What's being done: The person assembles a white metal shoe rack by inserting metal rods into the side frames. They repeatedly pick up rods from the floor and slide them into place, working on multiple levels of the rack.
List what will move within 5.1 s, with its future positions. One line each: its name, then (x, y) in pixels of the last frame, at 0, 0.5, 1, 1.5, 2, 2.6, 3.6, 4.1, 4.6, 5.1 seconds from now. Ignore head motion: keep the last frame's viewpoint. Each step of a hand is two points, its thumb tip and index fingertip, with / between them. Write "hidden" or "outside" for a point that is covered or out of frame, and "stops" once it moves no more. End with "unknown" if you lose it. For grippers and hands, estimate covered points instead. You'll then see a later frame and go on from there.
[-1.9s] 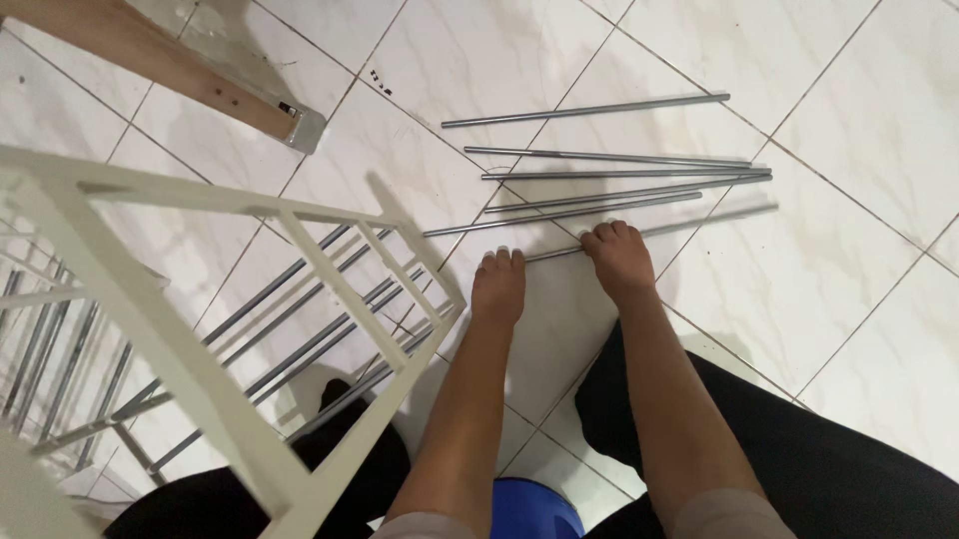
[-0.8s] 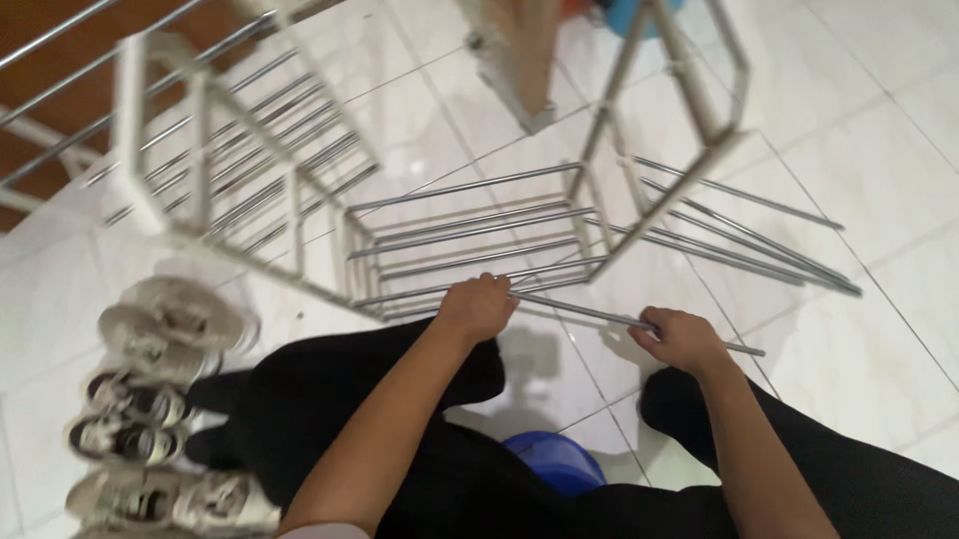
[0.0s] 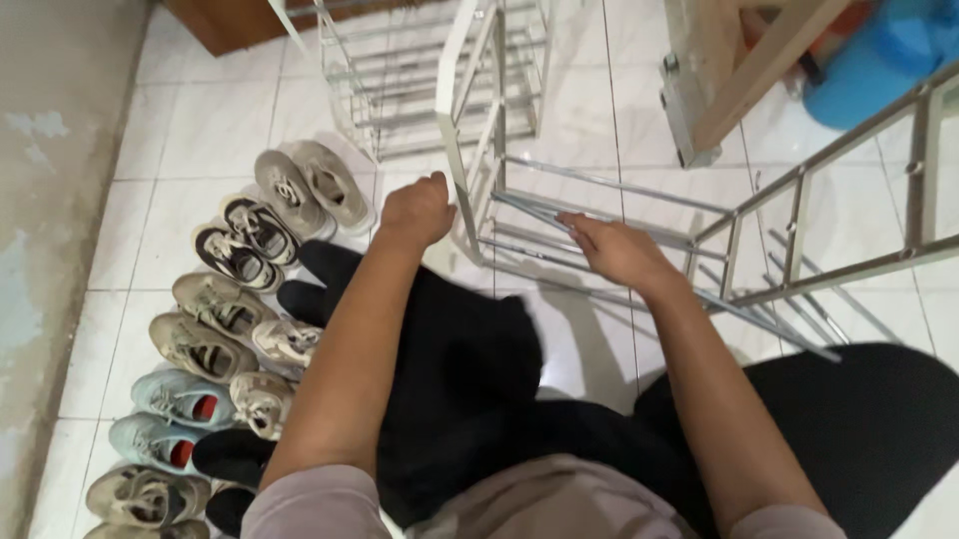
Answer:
silver metal rod: (659, 274) (643, 262) (621, 238) (645, 243) (655, 240) (652, 244) (639, 246) (644, 249) (635, 239) (645, 219)
white shoe rack with metal rods: (599, 240) (610, 213) (600, 207) (616, 217) (616, 213) (613, 209) (613, 218) (608, 216) (621, 217) (644, 195)
left hand: (452, 209)/(435, 192) (483, 201)/(475, 178) (485, 195)/(481, 165) (501, 193)/(492, 169) (497, 196)/(489, 179) (495, 196)/(487, 172) (491, 193)/(482, 176) (497, 205)/(478, 181) (489, 213)/(473, 205) (681, 250)/(688, 222)
right hand: (573, 238)/(562, 221) (559, 234)/(554, 216) (559, 222)/(542, 204) (541, 214)/(533, 193) (524, 207)/(528, 191) (518, 192)/(527, 211) (506, 193)/(518, 185) (507, 192)/(515, 203) (534, 205)/(546, 182) (721, 302)/(732, 301)

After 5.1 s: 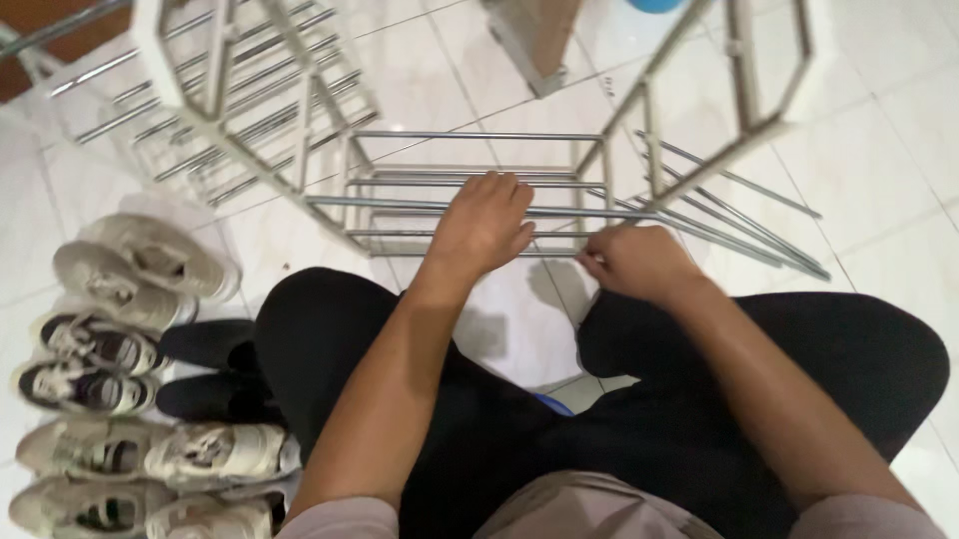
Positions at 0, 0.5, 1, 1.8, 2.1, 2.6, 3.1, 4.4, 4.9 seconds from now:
silver metal rod: (482, 208) (485, 213) (498, 202) (496, 198) (502, 192) (504, 195) (487, 205) (496, 200) (490, 198)
white shoe rack with metal rods: (472, 183) (498, 175) (501, 175) (493, 177) (499, 174) (497, 177) (494, 176) (487, 179) (484, 175)
left hand: (529, 226)/(524, 197) (651, 234)/(642, 217) (667, 218)/(633, 209) (647, 202)/(649, 197) (648, 192)/(649, 184) (656, 201)/(652, 193) (660, 204)/(640, 218) (642, 201)/(617, 205) (644, 196)/(625, 203)
right hand: (587, 260)/(598, 253) (655, 227)/(655, 212) (662, 211)/(668, 196) (652, 224)/(674, 186) (655, 218)/(678, 193) (655, 218)/(673, 200) (653, 220)/(672, 187) (642, 212)/(674, 207) (645, 216)/(668, 206)

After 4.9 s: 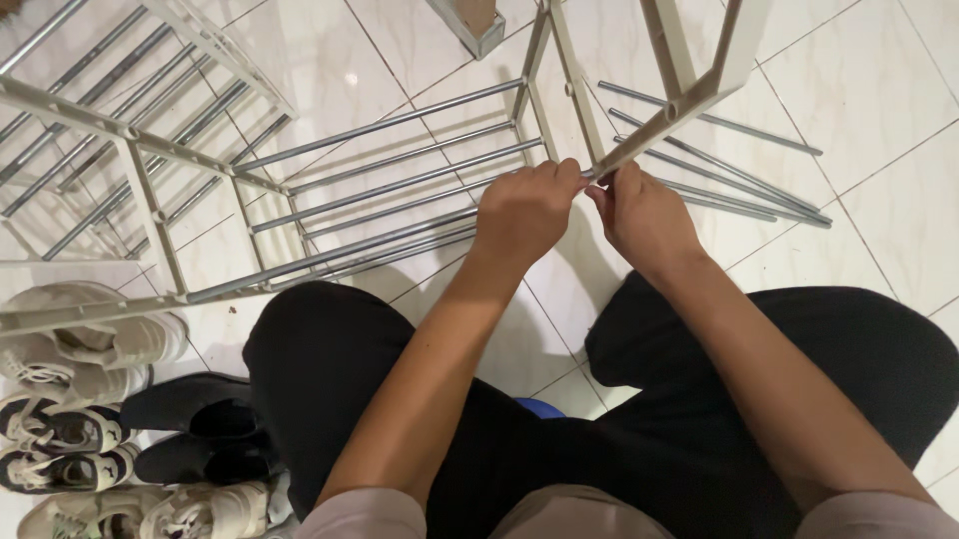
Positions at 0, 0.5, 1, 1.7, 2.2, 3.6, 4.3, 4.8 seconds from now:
silver metal rod: (390, 237) (396, 235) (386, 224) (390, 225) (271, 272) stops
silver metal rod: (674, 198) (674, 198) (674, 198) (674, 198) (674, 198) (723, 204) (635, 256) (533, 220)
left hand: (580, 175)/(560, 189) (585, 174)/(563, 180) (525, 179)/(501, 171) (521, 173)/(506, 179) (583, 282)/(591, 277) (606, 231)/(605, 223) (496, 290)/(485, 286) (269, 285)/(242, 269)
right hand: (591, 191)/(614, 174) (587, 196)/(611, 171) (581, 199)/(597, 139) (584, 205)/(584, 131) (657, 245)/(667, 220) (679, 220)/(692, 204) (537, 285)/(537, 266) (409, 243)/(398, 217)

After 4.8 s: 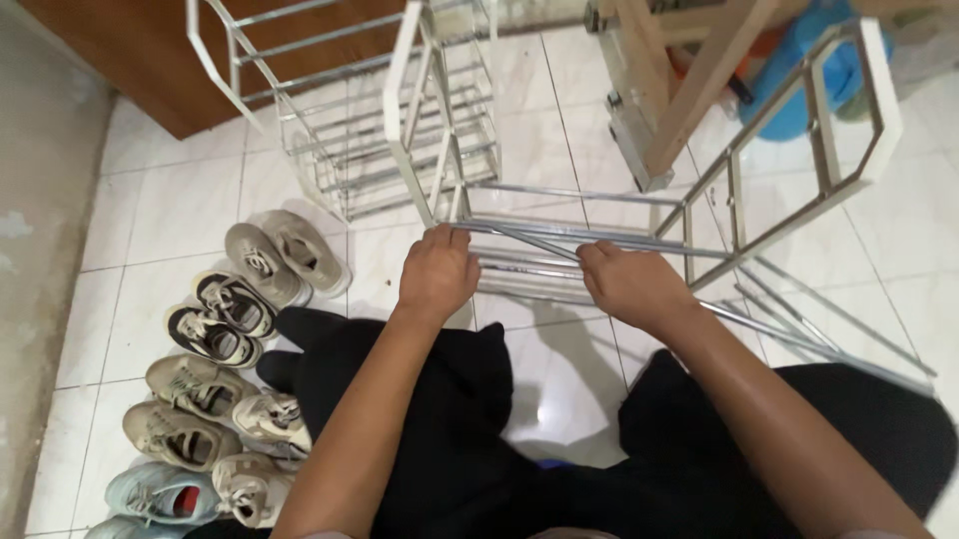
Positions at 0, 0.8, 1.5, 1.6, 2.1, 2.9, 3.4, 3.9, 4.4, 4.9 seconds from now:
silver metal rod: (682, 299) (660, 257) (672, 248) (672, 248) (650, 241) (637, 245) (635, 244) (623, 217) (604, 194) (603, 201)
white shoe rack with metal rods: (569, 232) (569, 232) (569, 232) (569, 232) (574, 250) (582, 258) (582, 259) (576, 251) (574, 239) (578, 242)
left hand: (473, 260)/(463, 242) (468, 217)/(457, 181) (496, 279)/(494, 269) (459, 283)/(443, 288) (438, 206)/(432, 198) (459, 207)/(463, 226) (461, 207)/(464, 231) (455, 204)/(454, 238) (454, 197)/(455, 225) (452, 233)/(451, 222)
right hand: (588, 272)/(585, 255) (537, 232)/(546, 226) (531, 206)/(550, 215) (522, 200)/(546, 216) (523, 213)/(517, 204) (498, 222)/(487, 212) (479, 224)/(494, 219) (472, 216)/(486, 226) (467, 209)/(474, 202) (467, 224)/(470, 209)

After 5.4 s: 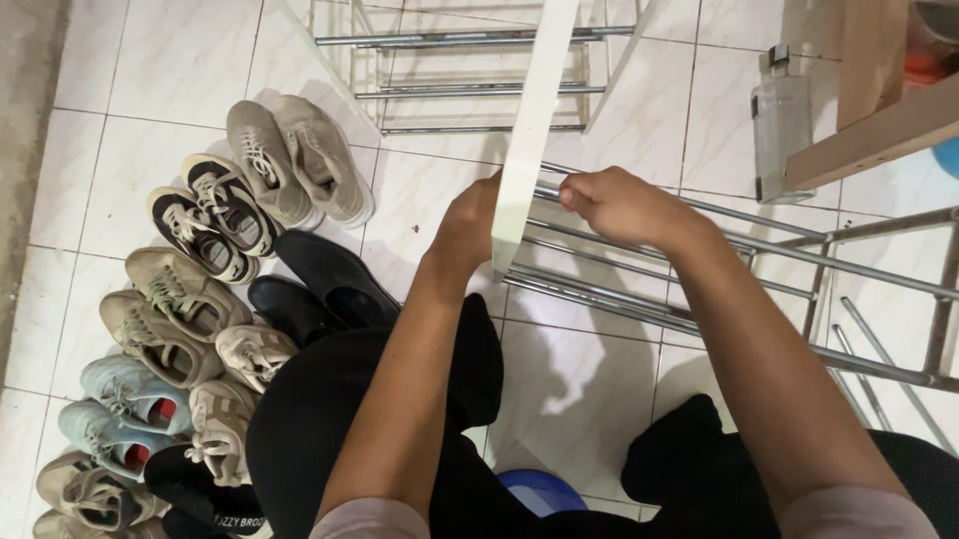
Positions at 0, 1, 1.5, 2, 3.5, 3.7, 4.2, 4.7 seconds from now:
silver metal rod: (749, 243) (749, 245) (756, 247) (771, 236) (706, 218) (696, 220) (673, 220) (720, 223)
white shoe rack with metal rods: (674, 258) (675, 262) (686, 266) (685, 258) (651, 240) (650, 245) (642, 246) (649, 240)
left hand: (523, 201)/(522, 170) (518, 197)/(523, 183) (534, 182)/(516, 219) (511, 181)/(496, 178) (894, 271)/outside (909, 286)/(955, 268) (914, 281)/(868, 272) (952, 285)/(946, 273)
right hand: (562, 194)/(568, 206) (544, 193)/(551, 191) (554, 197)/(564, 202) (564, 199)/(576, 175) (922, 297)/(938, 288) (898, 301)/(914, 279) (917, 304)/(931, 284) (907, 302)/(925, 272)

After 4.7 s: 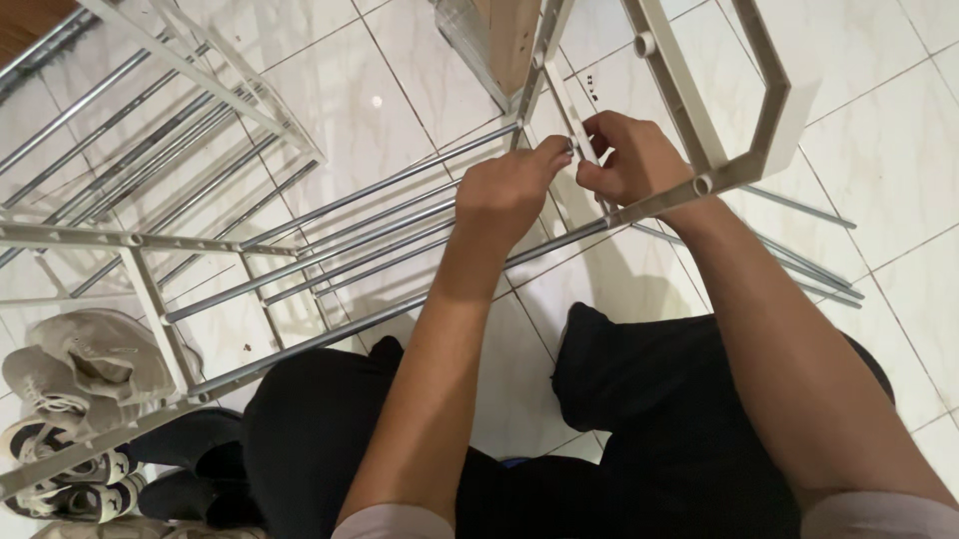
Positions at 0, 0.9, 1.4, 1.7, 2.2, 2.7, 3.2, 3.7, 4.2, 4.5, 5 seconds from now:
silver metal rod: (372, 229) (366, 230) (366, 235) (369, 233) (364, 235) (361, 239) stops
white shoe rack with metal rods: (402, 244) (398, 246) (400, 247) (399, 246) (396, 248) (390, 251) (388, 252) (385, 249) (392, 255) (387, 257) (383, 256)
left hand: (571, 152)/(561, 146) (562, 146)/(562, 140) (566, 149)/(553, 145) (568, 142)/(549, 149) (571, 145)/(544, 156) (570, 131)/(557, 161) (568, 137)/(549, 166) (567, 143)/(547, 171) (554, 146)/(548, 162) (549, 154)/(546, 162) (557, 157)/(545, 154)
right hand: (584, 170)/(586, 134) (580, 166)/(589, 136) (578, 170)/(593, 154) (581, 167)/(594, 144) (580, 167)/(590, 139) (569, 166)/(586, 142) (570, 167)/(586, 146) (568, 164)/(586, 156) stops

